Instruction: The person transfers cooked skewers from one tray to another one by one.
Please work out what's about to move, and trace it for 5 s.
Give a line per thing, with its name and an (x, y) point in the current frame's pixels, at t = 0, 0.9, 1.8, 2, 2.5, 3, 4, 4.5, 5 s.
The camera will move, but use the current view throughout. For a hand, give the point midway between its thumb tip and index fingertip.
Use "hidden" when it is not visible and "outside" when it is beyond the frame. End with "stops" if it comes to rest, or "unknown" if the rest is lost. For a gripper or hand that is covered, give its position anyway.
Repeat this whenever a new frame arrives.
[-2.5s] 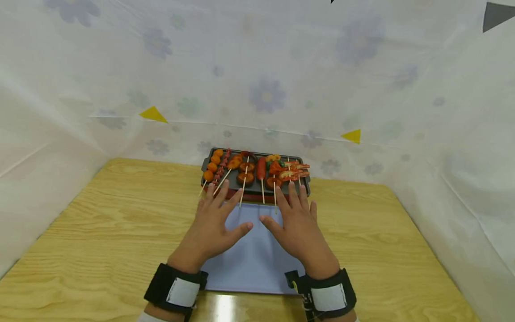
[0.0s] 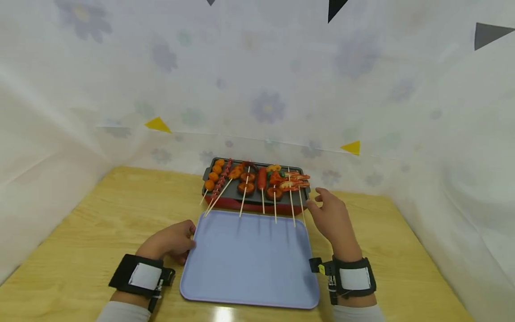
shrimp skewer: (299, 185) (299, 185) (300, 186) (300, 187) (307, 190) (309, 191) (310, 185) (306, 183) (300, 180)
right hand: (314, 193) (309, 198) (304, 203) (305, 205) (308, 208) (310, 212) stops

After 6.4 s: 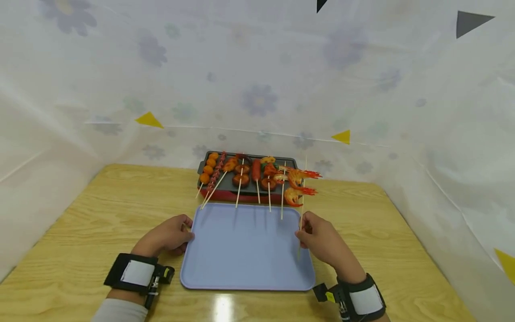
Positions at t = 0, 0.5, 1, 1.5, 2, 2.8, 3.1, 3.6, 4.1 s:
shrimp skewer: (302, 192) (300, 207) (298, 218) (296, 223) (293, 228) (289, 232) stops
right hand: (301, 232) (301, 246) (301, 252) (301, 257) (301, 260) (300, 241) (293, 234) (294, 226) (294, 209)

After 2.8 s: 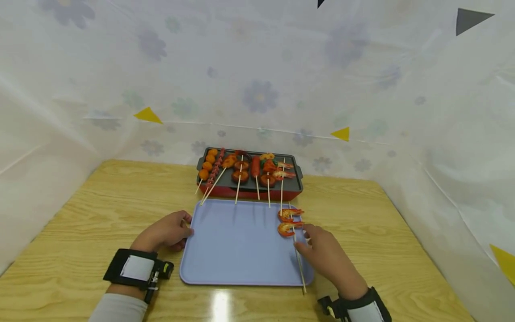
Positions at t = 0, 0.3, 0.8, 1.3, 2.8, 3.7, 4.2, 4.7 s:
right hand: (300, 238) (292, 230) (294, 223) (294, 206) (286, 189) (286, 200) stops

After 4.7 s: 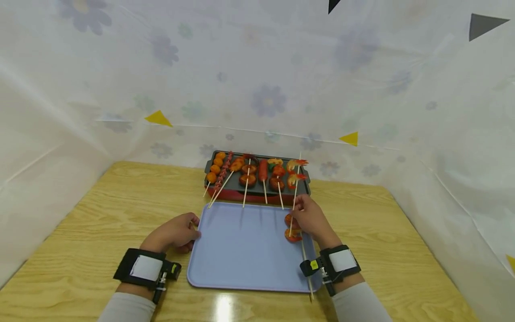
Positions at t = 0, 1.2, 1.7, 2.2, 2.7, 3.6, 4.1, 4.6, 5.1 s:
shrimp skewer: (296, 178) (302, 179) (306, 182) (307, 183) (305, 194) (296, 218) (290, 223) (289, 229) (288, 230)
right hand: (295, 207) (300, 208) (303, 209) (304, 210) (306, 222) (302, 245) (296, 251) stops

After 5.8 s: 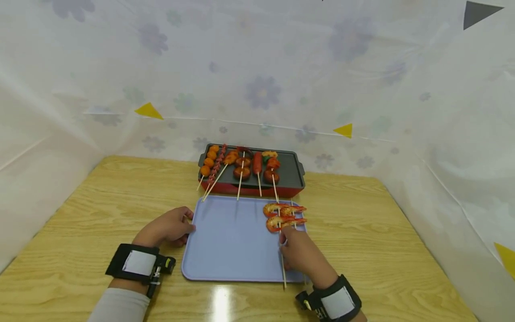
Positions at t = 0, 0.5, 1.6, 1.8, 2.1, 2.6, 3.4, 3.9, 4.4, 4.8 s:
right hand: (284, 247) (283, 221) (282, 195) (282, 188) (280, 183) (276, 179) (274, 185) (272, 190) (271, 194) (272, 195)

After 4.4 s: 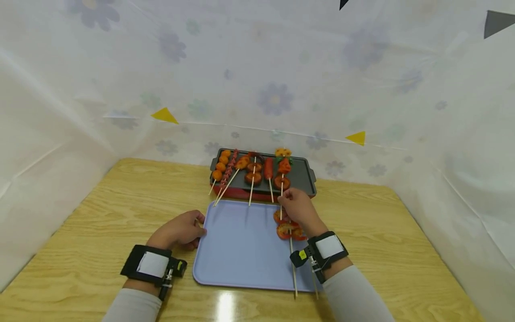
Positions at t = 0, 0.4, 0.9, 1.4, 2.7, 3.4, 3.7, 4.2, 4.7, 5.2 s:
mixed vegetable skewer: (283, 174) (283, 174) (284, 174) (284, 173) (296, 175) (297, 184) (295, 194) (291, 214) (283, 225) (279, 231)
right hand: (282, 200) (283, 200) (282, 200) (282, 201) (289, 205) (293, 215) (293, 227) (291, 248) (287, 260) (281, 266)

